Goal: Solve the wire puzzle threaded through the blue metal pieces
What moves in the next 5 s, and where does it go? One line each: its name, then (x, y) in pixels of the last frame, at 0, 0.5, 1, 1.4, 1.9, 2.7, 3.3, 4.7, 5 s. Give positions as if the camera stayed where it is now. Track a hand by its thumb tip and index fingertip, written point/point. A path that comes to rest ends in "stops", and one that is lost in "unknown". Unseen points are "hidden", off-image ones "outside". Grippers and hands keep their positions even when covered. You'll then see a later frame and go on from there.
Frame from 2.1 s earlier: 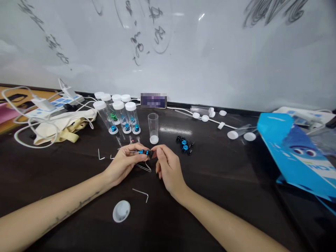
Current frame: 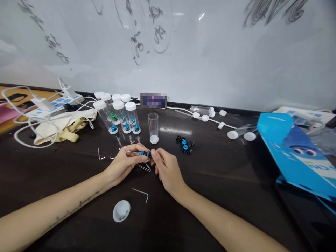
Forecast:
right hand: (153, 150)/(153, 165) (150, 154)/(152, 158) (149, 156)/(150, 158) (150, 154)/(152, 166) (152, 154)/(153, 167) (152, 152)/(154, 168) (151, 155)/(152, 163) (151, 156)/(152, 158) (149, 156)/(151, 163)

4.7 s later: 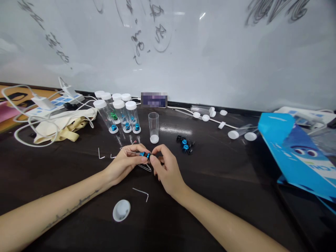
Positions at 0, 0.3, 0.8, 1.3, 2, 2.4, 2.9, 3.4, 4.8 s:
right hand: (151, 156)/(152, 158) (149, 156)/(152, 162) (150, 157)/(151, 161) (149, 157)/(152, 158) (149, 155)/(153, 155) (149, 154)/(152, 152) (149, 156)/(151, 153) (149, 154)/(151, 159) (150, 153)/(151, 166)

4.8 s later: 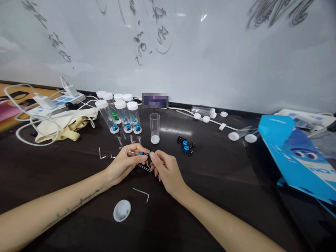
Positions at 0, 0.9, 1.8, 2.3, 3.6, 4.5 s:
right hand: (151, 153)/(152, 167) (148, 160)/(153, 160) (150, 156)/(152, 163) (149, 155)/(152, 158) (150, 154)/(152, 160) (153, 151)/(154, 161)

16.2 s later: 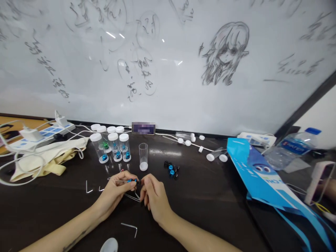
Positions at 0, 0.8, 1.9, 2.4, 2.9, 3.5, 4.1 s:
right hand: (146, 176)/(141, 189) (141, 178)/(142, 196) (139, 184)/(140, 180) (142, 181)/(142, 185) (141, 179)/(140, 184) (144, 178)/(143, 190) (141, 180)/(141, 187)

